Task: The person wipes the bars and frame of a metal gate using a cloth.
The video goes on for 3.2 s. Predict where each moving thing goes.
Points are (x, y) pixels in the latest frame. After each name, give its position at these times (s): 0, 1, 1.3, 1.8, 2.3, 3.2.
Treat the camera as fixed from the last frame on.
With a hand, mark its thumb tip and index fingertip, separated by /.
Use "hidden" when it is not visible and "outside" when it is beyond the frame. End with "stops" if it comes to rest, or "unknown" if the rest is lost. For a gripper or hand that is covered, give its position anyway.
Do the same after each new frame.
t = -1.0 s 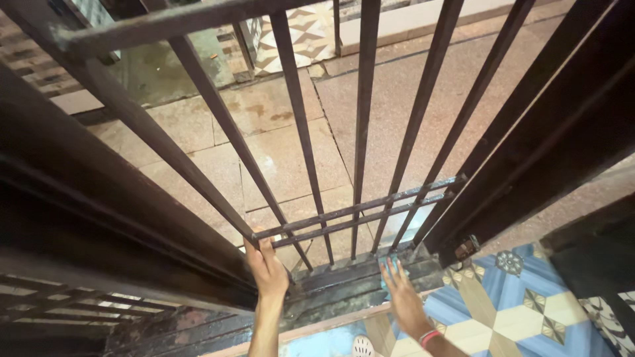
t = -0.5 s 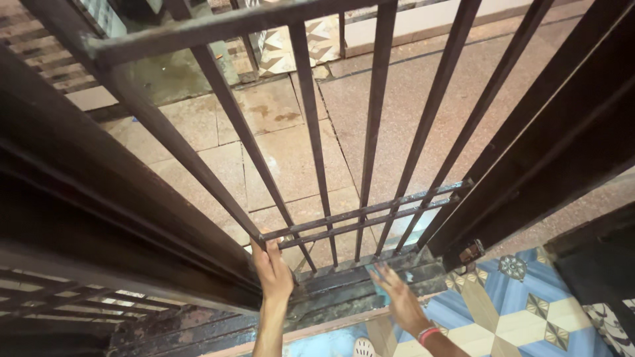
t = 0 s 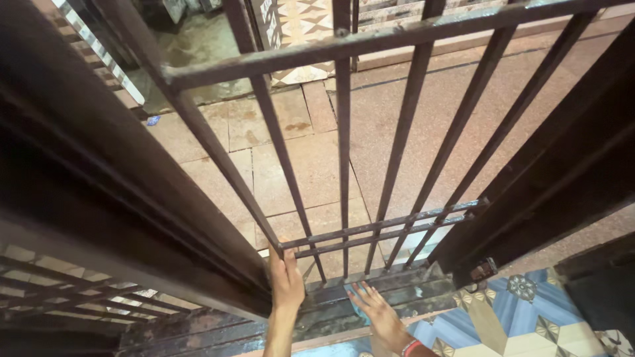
small blue cloth: (359, 301) (385, 297) (402, 288) (401, 290) (415, 284) (394, 294)
left hand: (287, 248)/(290, 242) (288, 248)/(275, 231) (288, 250)/(285, 237) (281, 251)/(283, 246) (283, 247)/(285, 240) (285, 250)/(284, 238)
right hand: (375, 308)/(356, 288) (391, 313)/(377, 283) (413, 313)/(397, 279) (421, 315)/(400, 284) (419, 307)/(407, 274) (406, 315)/(390, 284)

